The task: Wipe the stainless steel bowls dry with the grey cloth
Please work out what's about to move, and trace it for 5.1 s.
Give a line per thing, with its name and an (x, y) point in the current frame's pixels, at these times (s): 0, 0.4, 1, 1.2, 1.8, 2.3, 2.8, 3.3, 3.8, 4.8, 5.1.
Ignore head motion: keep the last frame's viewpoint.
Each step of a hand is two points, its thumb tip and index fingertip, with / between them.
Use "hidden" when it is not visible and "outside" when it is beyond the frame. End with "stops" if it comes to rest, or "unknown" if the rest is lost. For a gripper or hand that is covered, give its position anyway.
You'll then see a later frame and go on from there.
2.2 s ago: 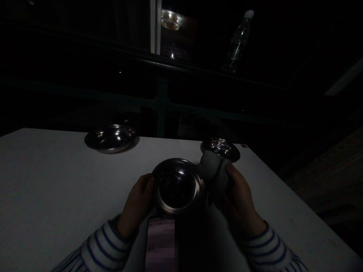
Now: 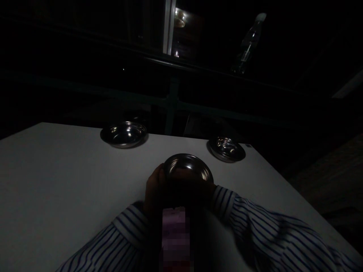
stainless steel bowl: (188, 174) (190, 173) (186, 178) (187, 179) (187, 178) (185, 176) (180, 169) stops
grey cloth: hidden hidden (174, 169) (174, 169) (176, 174) (175, 174) (167, 181) (184, 181) (173, 174) (174, 171) (174, 170)
left hand: (165, 169)/(169, 165) (166, 170)/(170, 166) (169, 173)/(173, 172) (166, 170)/(173, 172) (166, 170)/(173, 172) (165, 167)/(172, 168) (158, 166)/(163, 166) (158, 164)/(163, 164) (157, 165)/(163, 166) (156, 165)/(163, 166) (153, 161)/(164, 168)

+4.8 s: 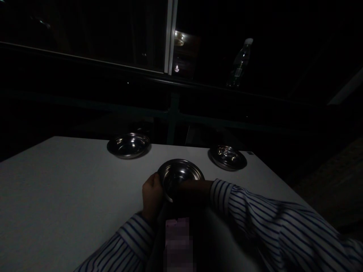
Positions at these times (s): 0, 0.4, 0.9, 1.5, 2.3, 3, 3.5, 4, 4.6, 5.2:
grey cloth: (176, 181) (176, 180) (162, 186) (163, 184) (190, 195) (190, 177) (190, 165) (164, 170) (166, 167) (156, 179)
left hand: (159, 175)/(165, 176) (156, 171)/(167, 178) (161, 180)/(165, 183) (159, 173)/(166, 181) (161, 177)/(164, 174) (156, 175)/(158, 171) (157, 174)/(160, 169) (156, 174)/(160, 170) (158, 172)/(161, 169) (144, 170)/(147, 169)
right hand: (180, 202)/(176, 201) (174, 176)/(169, 172) (163, 185)/(160, 182) (164, 185)/(160, 182) (177, 198)/(173, 199) unknown

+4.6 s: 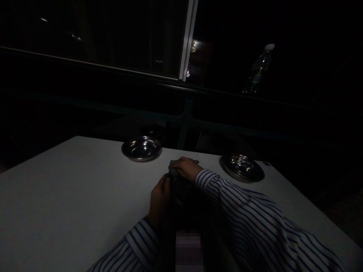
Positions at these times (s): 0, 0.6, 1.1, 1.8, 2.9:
stainless steel bowl: (188, 188) (188, 186) (188, 188) (190, 190) (195, 183)
grey cloth: (177, 173) (168, 185) (195, 195) (249, 236) (248, 226)
left hand: (169, 178)/(172, 175) (156, 175)/(158, 173) (156, 175)/(162, 175) (167, 176)/(172, 186) (169, 176)/(171, 169)
right hand: (177, 169)/(170, 170) (174, 190)/(166, 193) (199, 206)/(189, 207) (243, 211)/(236, 204) (227, 184)/(220, 185)

